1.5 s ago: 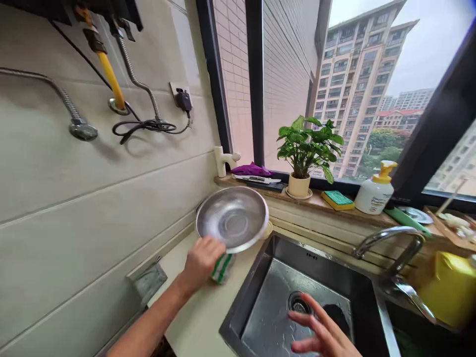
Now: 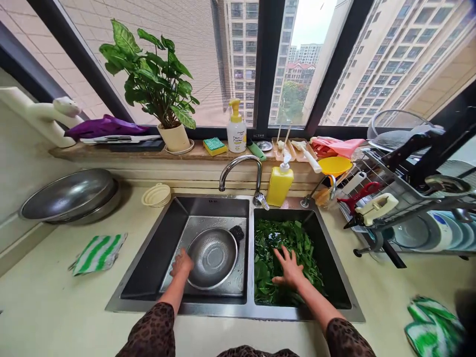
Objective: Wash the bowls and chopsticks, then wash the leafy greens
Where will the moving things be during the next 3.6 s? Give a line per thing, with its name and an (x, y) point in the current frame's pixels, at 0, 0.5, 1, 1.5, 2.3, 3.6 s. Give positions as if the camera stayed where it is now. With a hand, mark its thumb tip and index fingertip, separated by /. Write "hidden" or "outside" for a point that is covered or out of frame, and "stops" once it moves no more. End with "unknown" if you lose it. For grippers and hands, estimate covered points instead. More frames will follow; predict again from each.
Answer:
chrome gooseneck faucet: (247, 160) (247, 160) (247, 160) (247, 160) (272, 170) (268, 172)
right hand: (277, 283)/(274, 251) (278, 273)/(269, 262) (294, 261)/(288, 248) (278, 272)/(266, 259) (285, 227)/(283, 229) (279, 231)/(281, 231)

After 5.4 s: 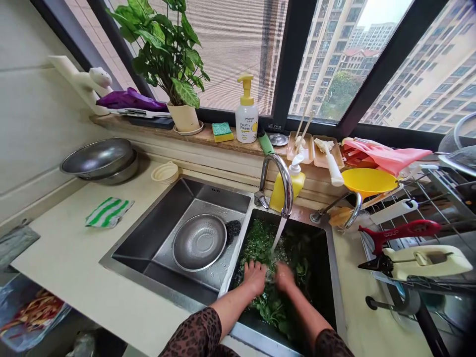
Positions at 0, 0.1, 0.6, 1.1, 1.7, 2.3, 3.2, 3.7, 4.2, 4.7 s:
left hand: (263, 285)/(267, 266) (261, 267)/(266, 253) (264, 280)/(271, 270) (270, 260)/(267, 258) (264, 254)/(263, 251) (265, 276)/(267, 276) (255, 251)/(262, 253) (266, 292)/(269, 292) (257, 251)/(254, 260) (258, 253)/(262, 254)
right hand: (273, 271)/(270, 266) (281, 262)/(276, 263) (274, 288)/(272, 267) (283, 296)/(277, 278) (284, 253)/(282, 246) (285, 272)/(281, 273) (269, 281)/(264, 274) (280, 275)/(274, 271) (272, 275)/(266, 268) (291, 262)/(289, 253)

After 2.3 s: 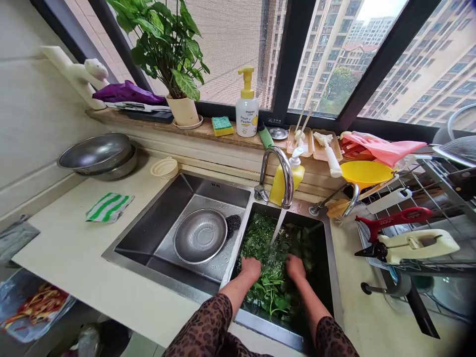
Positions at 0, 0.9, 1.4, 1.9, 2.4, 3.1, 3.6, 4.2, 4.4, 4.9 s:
left hand: (265, 268)/(267, 267) (256, 243)/(263, 245) (266, 282)/(269, 282) (257, 244)/(255, 252) (258, 246)/(262, 247) (265, 245)/(271, 250) (271, 253)/(270, 255) (268, 269)/(266, 270) (266, 248)/(262, 252) (262, 237)/(258, 242)
right hand: (284, 264)/(280, 264) (269, 272)/(264, 266) (279, 266)/(273, 262) (272, 266)/(266, 260) (290, 253)/(288, 245) (291, 246)/(288, 251) (293, 252)/(290, 251) unknown

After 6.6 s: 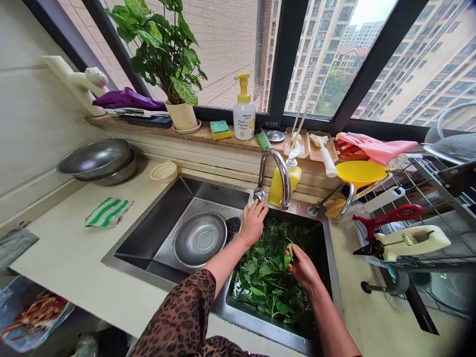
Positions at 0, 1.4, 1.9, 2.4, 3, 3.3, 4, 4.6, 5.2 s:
pile of leafy greens: (271, 277) (278, 275) (277, 277) (278, 265) (278, 269) (274, 267) (280, 267) (277, 274) (277, 274)
small sprig of green leaves: hidden hidden hidden hidden hidden hidden (280, 255) (276, 246) (273, 246)
left hand: (260, 222)/(270, 211) (271, 252)/(267, 240) (278, 255)/(280, 240) (270, 279)/(270, 283) (266, 252)/(264, 253) (270, 268)/(267, 270) (274, 241)/(274, 250) (277, 249)/(268, 241) (280, 248)/(270, 239)
right hand: (291, 246)/(288, 249) (285, 255)/(280, 259) (291, 270)/(283, 266) (277, 279)/(284, 285) (292, 249)/(292, 251) (289, 270)/(283, 268) (291, 253)/(291, 244) (294, 258)/(294, 257) (289, 257)/(283, 262)

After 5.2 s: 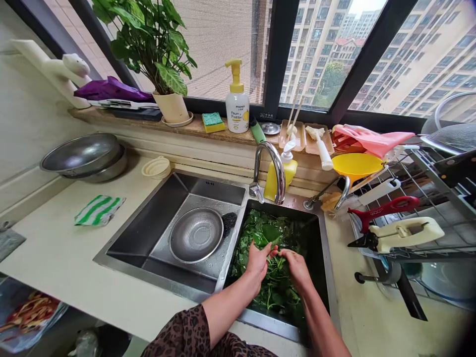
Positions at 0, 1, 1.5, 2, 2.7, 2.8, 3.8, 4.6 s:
pile of leafy greens: (275, 278) (275, 278) (275, 278) (270, 272) (272, 277) (272, 277) (272, 268) (270, 269)
small sprig of green leaves: (269, 240) (219, 240) (197, 240) stops
right hand: (285, 251)/(280, 256) (282, 265)/(278, 265) (281, 246)/(279, 250) (280, 246)/(281, 254) (281, 251)/(281, 251) (282, 249)/(283, 248) unknown

